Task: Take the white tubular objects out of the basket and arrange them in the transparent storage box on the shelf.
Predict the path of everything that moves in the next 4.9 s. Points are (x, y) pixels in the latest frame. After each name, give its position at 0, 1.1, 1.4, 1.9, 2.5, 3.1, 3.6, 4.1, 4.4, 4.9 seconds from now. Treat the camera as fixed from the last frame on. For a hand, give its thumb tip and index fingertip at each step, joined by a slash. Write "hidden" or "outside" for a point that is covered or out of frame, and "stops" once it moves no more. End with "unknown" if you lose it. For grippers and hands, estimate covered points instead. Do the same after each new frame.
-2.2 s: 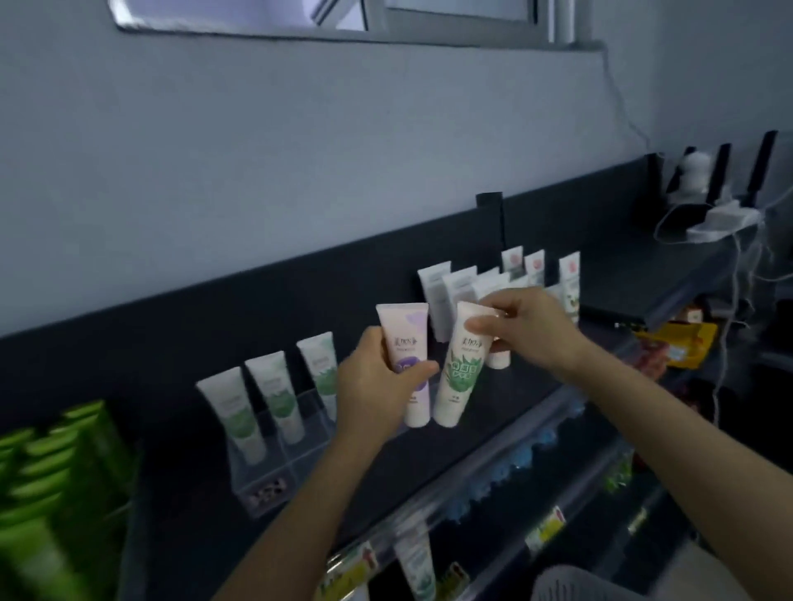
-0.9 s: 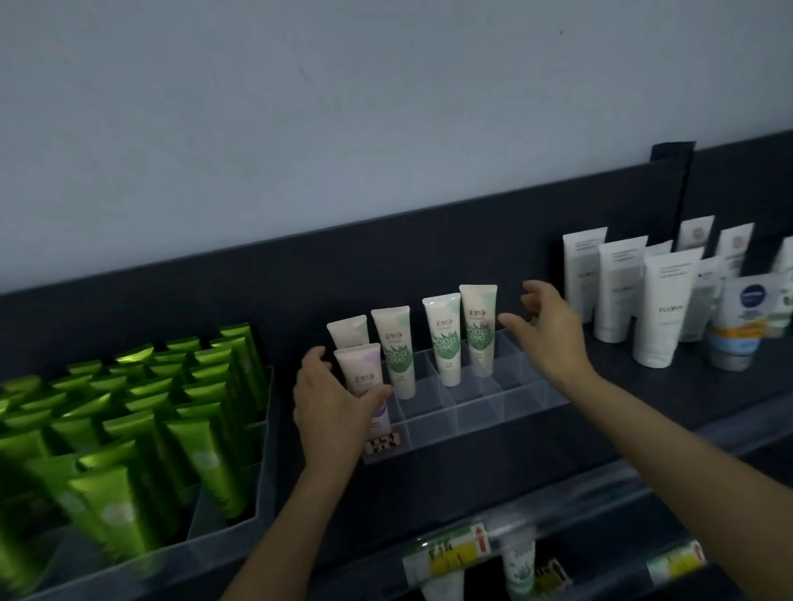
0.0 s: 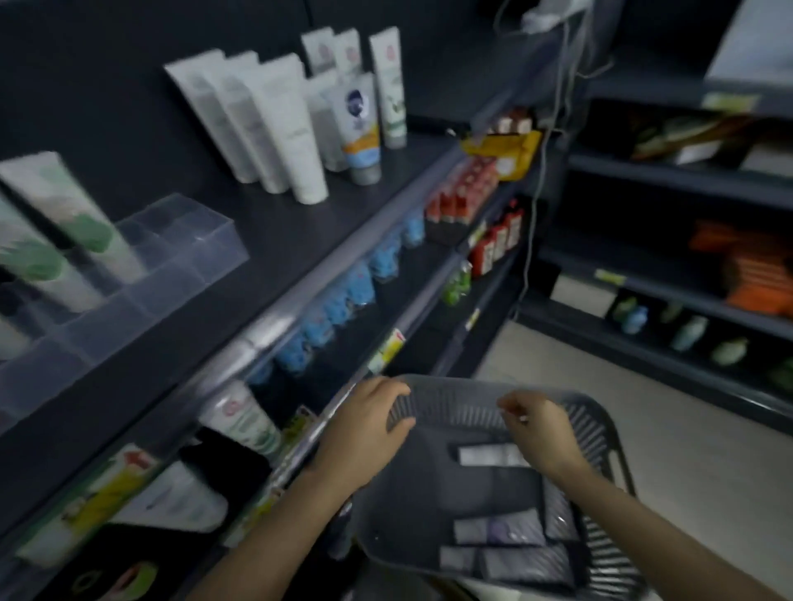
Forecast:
white tube with green label: (492, 456) (500, 465) (459, 457) (430, 382) (182, 181) (114, 154) (124, 181) (121, 194) stops
white tube with purple label: (499, 529) (490, 537) (494, 512) (482, 410) (263, 237) (181, 161) (181, 165) outside outside outside
left hand: (415, 415)/(409, 390) (467, 472)/(472, 458) (462, 487)/(456, 467) (436, 416)/(440, 385) (204, 162)/(218, 180) (150, 152)/(121, 134) (129, 164)/(108, 149) outside outside outside
right hand: (510, 415)/(507, 419) (532, 521)/(528, 515) (512, 503)/(517, 496) (489, 377)/(495, 381) (265, 171)/(280, 189) (187, 110)/(208, 125) (180, 110)/(193, 122) outside outside outside

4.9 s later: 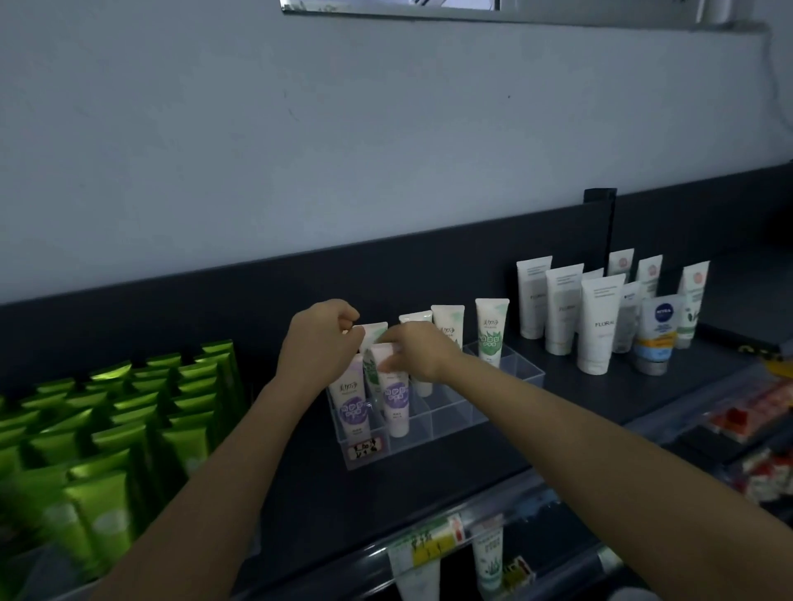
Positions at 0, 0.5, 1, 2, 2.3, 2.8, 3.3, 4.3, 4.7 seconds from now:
white tube with purple label: outside outside outside outside outside outside outside (497, 357) (446, 356)
white tube with purple label: outside outside outside outside outside outside outside (583, 363) (496, 360)
left hand: (357, 325)/(355, 311) (483, 369)/(480, 348) outside outside outside outside outside (509, 359)/(491, 335) (456, 350)/(447, 337)
right hand: (381, 366)/(382, 344) (506, 404)/(503, 372) outside outside outside outside outside (617, 347)/(611, 352) (502, 328)/(507, 340)

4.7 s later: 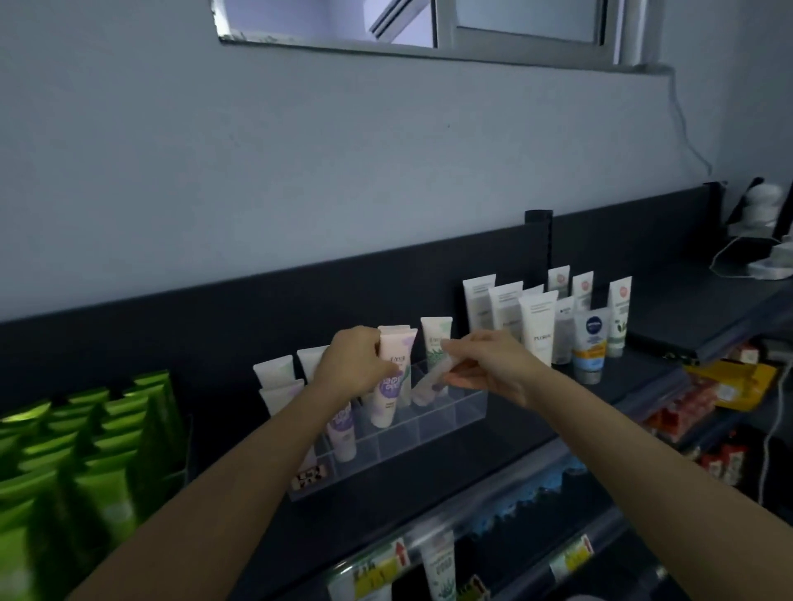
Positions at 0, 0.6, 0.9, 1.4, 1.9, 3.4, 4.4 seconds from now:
white tube with purple label: (390, 377) (382, 394) stops
white tube with purple label: outside outside outside outside outside outside (457, 353)
left hand: (398, 371)/(390, 358) (376, 369)/(369, 365) (379, 371)/(368, 359) (456, 382)/(452, 352) outside/(649, 570) outside/(604, 587) (389, 317)/(391, 315)
right hand: (439, 348)/(445, 358) (430, 355)/(429, 355) (430, 357)/(427, 356) (488, 381)/(489, 374) outside outside (461, 346)/(466, 335)

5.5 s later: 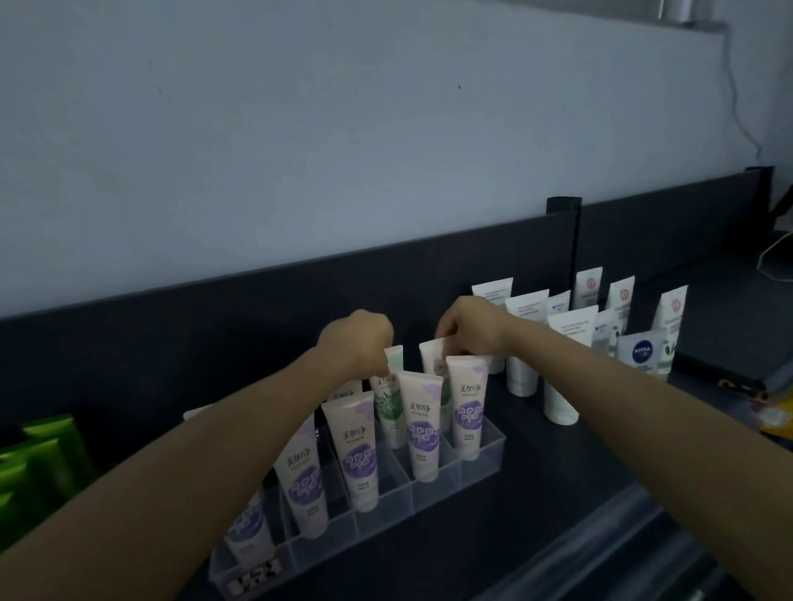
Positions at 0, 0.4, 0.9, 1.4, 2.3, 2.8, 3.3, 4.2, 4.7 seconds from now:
white tube with purple label: (248, 527) (248, 527) (248, 527) (248, 527) (248, 527) (248, 527) (233, 506) stops
left hand: (384, 369)/(378, 361) (393, 373)/(381, 363) (303, 380)/(291, 360) (281, 396)/(273, 391) (220, 418)/(223, 408) (225, 390)/(214, 391) (218, 472)/(210, 462) (360, 410)/(356, 388) (363, 417)/(354, 394)
right hand: (443, 347)/(437, 349) (451, 346)/(440, 343) (354, 346)/(343, 328) (347, 377)/(343, 375) (270, 410)/(270, 401) (286, 425)/(283, 414) (285, 425)/(290, 421) (426, 378)/(408, 370) (422, 378)/(407, 376)

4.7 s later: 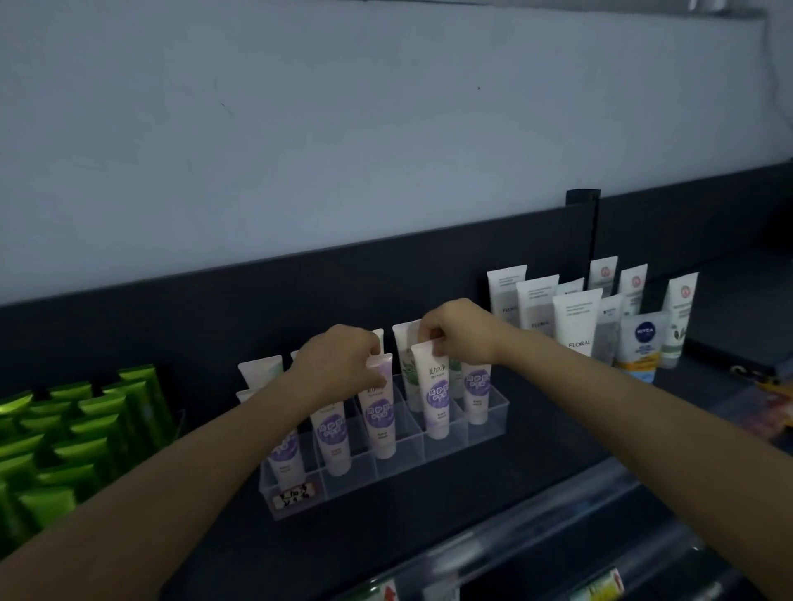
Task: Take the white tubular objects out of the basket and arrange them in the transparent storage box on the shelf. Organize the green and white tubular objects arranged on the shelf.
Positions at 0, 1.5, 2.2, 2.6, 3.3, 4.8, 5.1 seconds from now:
white tube with purple label: (379, 409) (371, 393) stops
left hand: (384, 375)/(377, 357) (362, 384)/(341, 322) (144, 421)/(141, 369) outside (64, 392)/(79, 383) (21, 376)/(40, 375) (46, 388)/(52, 378)
right hand: (435, 346)/(423, 344) (477, 339)/(461, 309) (220, 412)/(200, 374) (105, 422)/(105, 399) (112, 397)/(117, 395) (149, 368)/(146, 366) (138, 371)/(139, 368)

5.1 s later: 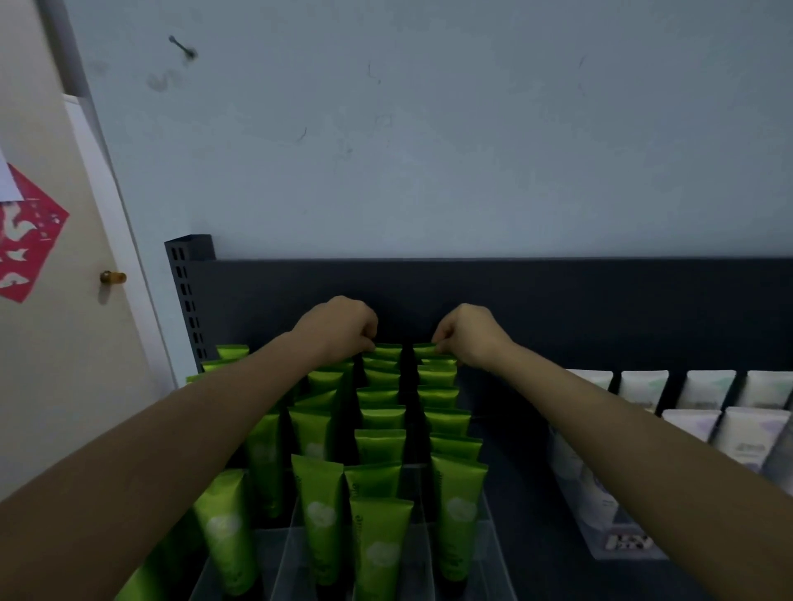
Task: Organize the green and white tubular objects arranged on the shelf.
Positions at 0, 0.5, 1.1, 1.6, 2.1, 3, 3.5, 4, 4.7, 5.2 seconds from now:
left hand: (374, 343)/(372, 334) (380, 351)/(377, 346) (383, 358)/(370, 358) (385, 369)/(378, 367) (389, 367)/(377, 366) (385, 387)/(383, 383) (388, 393)/(380, 390) (383, 405)/(381, 400) (365, 409)/(356, 405) (370, 469)/(373, 455)
right hand: (437, 346)/(434, 343) (437, 336)/(436, 334) (443, 356)/(436, 353) (436, 359)/(433, 361) (441, 368)/(434, 364) (443, 389)/(438, 381) (441, 405)/(442, 401) (442, 415)/(441, 405) (461, 450)/(464, 442) (464, 468)/(457, 455)

